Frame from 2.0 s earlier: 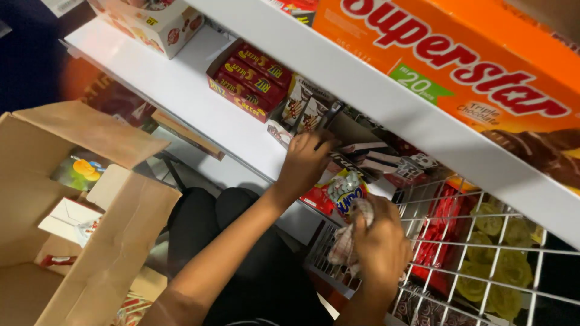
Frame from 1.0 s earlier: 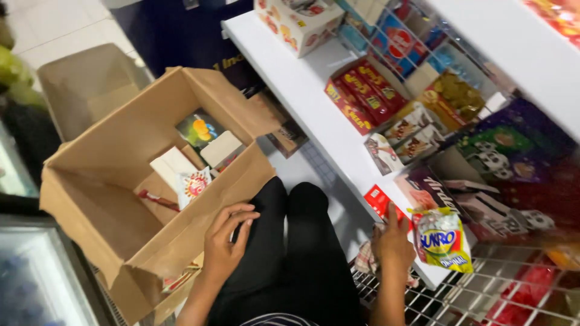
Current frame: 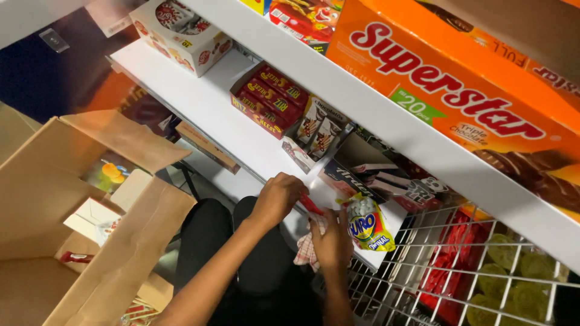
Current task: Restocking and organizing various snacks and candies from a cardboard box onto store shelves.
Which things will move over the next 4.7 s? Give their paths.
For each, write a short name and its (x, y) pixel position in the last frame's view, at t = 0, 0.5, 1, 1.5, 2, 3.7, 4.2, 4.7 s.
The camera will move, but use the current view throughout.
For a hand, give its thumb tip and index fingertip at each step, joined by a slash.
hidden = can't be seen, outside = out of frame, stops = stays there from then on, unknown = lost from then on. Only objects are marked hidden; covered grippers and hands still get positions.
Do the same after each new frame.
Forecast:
red-and-white checkered cloth: (308, 249) (320, 227) (331, 238) (331, 240) (329, 233) (316, 233) (306, 217) (295, 200)
flat red snack packet: (311, 205) (315, 184) (294, 131) (267, 91) hidden hidden hidden hidden
left hand: (300, 196)/(306, 191) (286, 187)/(286, 176) (275, 125)/(269, 109) (253, 84)/(248, 68) (263, 94)/(262, 74) (235, 95)/(225, 78) (210, 59)/(197, 27) (219, 64)/(196, 28)
right hand: (310, 220)/(325, 207) (318, 219)/(338, 204) (331, 230)/(354, 212) (329, 232)/(351, 213) (328, 231)/(348, 209) (312, 230)/(323, 208) unknown

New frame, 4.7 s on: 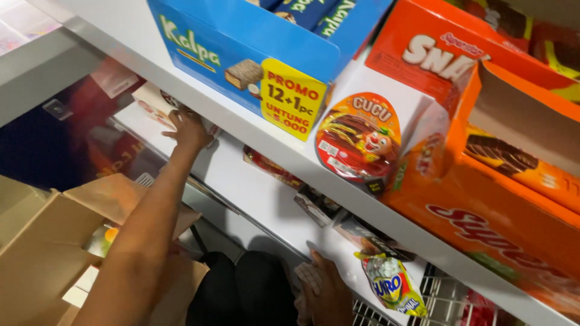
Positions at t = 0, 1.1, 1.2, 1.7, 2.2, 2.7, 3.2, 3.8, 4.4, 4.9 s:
red-and-white checkered cloth: (306, 283) outside outside outside outside outside outside outside (385, 299) (410, 325)
yellow Sukro snack bag: (391, 284) (391, 284) (391, 284) (391, 284) (391, 284) (377, 283) (321, 316) (323, 286) (344, 271) (337, 254)
white Astor display box: (172, 110) (221, 217) (229, 227) (242, 225) stops
pink and navy Arden box: (373, 239) (373, 239) (373, 239) (373, 239) (373, 239) (373, 239) (373, 239) (373, 239) (391, 243) (408, 271)
left hand: (218, 132)/(194, 101) (245, 262)/(227, 229) (250, 269)/(238, 238) (278, 262)/(265, 232) (295, 302)/(299, 282) outside/(314, 314) outside/(288, 295) (300, 300)/(294, 285) (324, 282)/(319, 266) (321, 263)/(313, 248)
right hand: (303, 300)/(316, 271) outside/(337, 303) outside/(335, 304) (333, 302)/(352, 272) (382, 315)/(422, 298) (391, 310)/(405, 297) outside/(358, 312) (376, 303)/(399, 271) (391, 278)/(412, 268) (419, 304)/(438, 296)

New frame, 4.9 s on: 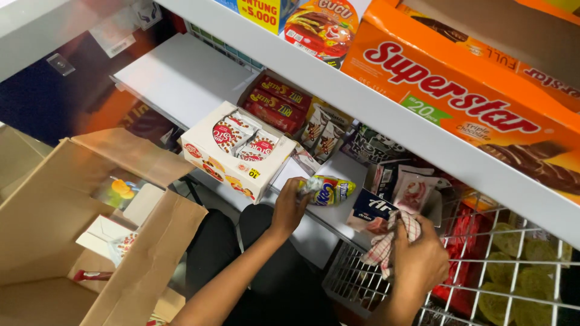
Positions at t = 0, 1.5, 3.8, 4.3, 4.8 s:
red-and-white checkered cloth: (390, 243) (323, 288) hidden (342, 253) (324, 231)
yellow Sukro snack bag: (327, 190) (320, 181) (320, 181) (320, 181) (305, 193)
pink and navy Arden box: (391, 201) (287, 223) outside hidden hidden
left hand: (312, 195)/(305, 181) (255, 263)/(234, 198) unknown
right hand: (399, 223)/(417, 218) (320, 275)/(331, 235) unknown

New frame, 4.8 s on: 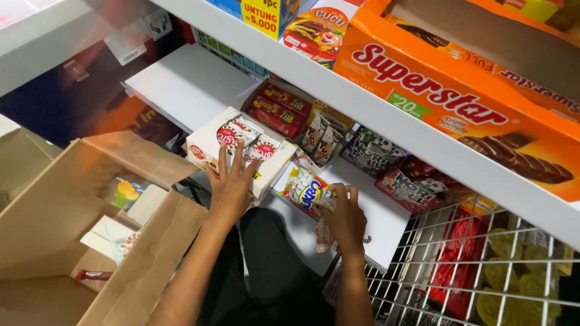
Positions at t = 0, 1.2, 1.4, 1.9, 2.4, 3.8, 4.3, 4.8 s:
red-and-white checkered cloth: (325, 226) (353, 317) (359, 307) (367, 285) (366, 281) (185, 252) (233, 241) (271, 232)
yellow Sukro snack bag: (307, 190) (337, 251) (348, 247) (376, 239) (372, 233) (158, 234) (224, 204) (276, 180)
white Astor display box: (240, 152) (368, 231) (370, 210) (367, 204) stops
Chocolatos wafer stick box: (321, 138) (321, 138) (321, 138) (321, 138) (330, 145) (326, 150) stops
red and white box of red snack sticks: (105, 235) (105, 235) (105, 235) (105, 235) (105, 235) (105, 235) (108, 244) (104, 249)
left hand: (253, 199)/(257, 158) outside (369, 319)/(378, 301) (321, 197)/(328, 183) (329, 173)/(329, 151) outside (126, 238)/(119, 235) (136, 239)/(88, 247)
right hand: (318, 205)/(332, 188) (354, 316)/(367, 301) (359, 307)/(373, 290) (375, 281)/(393, 267) (374, 271)/(394, 259) (194, 242)/(176, 232) unknown

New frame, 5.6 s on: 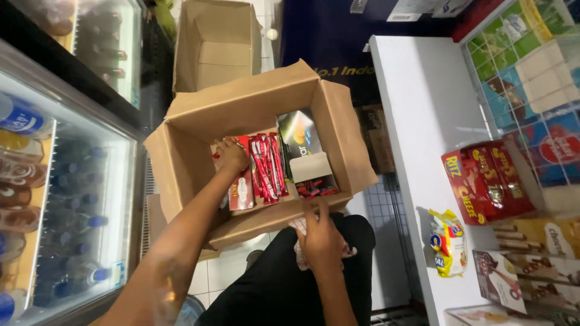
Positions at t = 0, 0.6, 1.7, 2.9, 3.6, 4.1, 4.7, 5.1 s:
red-and-white checkered cloth: (301, 243) (304, 254) (313, 255) (330, 267) outside outside outside outside
yellow and red striped Choki Choki box: (314, 178) (314, 178) (314, 178) (320, 185) (389, 290) (390, 260) (386, 265) (372, 289)
large brown cardboard box with flaps: (258, 156) (263, 168) (265, 173) (280, 216) stops
red and white box of red snack sticks: (255, 169) (260, 186) stops
left hand: (245, 155)/(223, 139) (247, 236)/(262, 216) (260, 259)/(281, 228) (294, 193)/(293, 193) (326, 309)/(366, 252) (362, 270)/(357, 232) (364, 270)/(358, 228) (345, 249)/(354, 219)
right hand: (299, 229)/(304, 199) (303, 233)/(309, 219) (315, 243)/(317, 221) (326, 263)/(341, 229) outside/(400, 291) (380, 325)/outside (373, 318)/(395, 324) outside/(443, 310)

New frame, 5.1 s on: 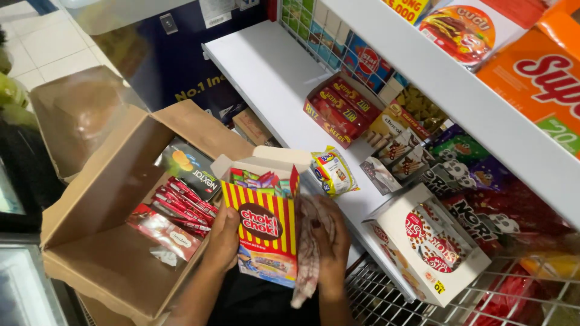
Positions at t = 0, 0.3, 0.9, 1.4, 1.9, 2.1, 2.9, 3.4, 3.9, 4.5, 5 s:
red-and-white checkered cloth: (310, 249) (313, 297) (319, 276) (315, 221) (293, 217) (272, 231) (322, 234) (323, 261) (301, 270) (348, 102) (314, 60)
yellow and red striped Choki Choki box: (261, 222) (282, 251) (274, 224) (283, 212) (249, 180) (259, 180) (249, 207) (273, 238) (261, 232) (327, 77) (303, 41)
left hand: (227, 207)/(236, 186) (243, 233)/(271, 214) (236, 190)/(260, 178) (272, 220)/(249, 190) (245, 200)/(209, 173) (250, 201)/(221, 180) (217, 236)/(220, 200) (251, 268)/(245, 207) (225, 251)/(233, 199) (234, 221)/(220, 193) (229, 234)/(229, 223)
right hand: (311, 226)/(316, 203) (309, 245)/(311, 226) (308, 225)/(303, 203) (309, 212)/(314, 195) (299, 208)/(304, 189) (262, 232)/(263, 219) (339, 212)/(349, 197) (318, 269)/(330, 216) (275, 280)/(290, 216) (354, 81)/(357, 77) (326, 35)/(343, 32)

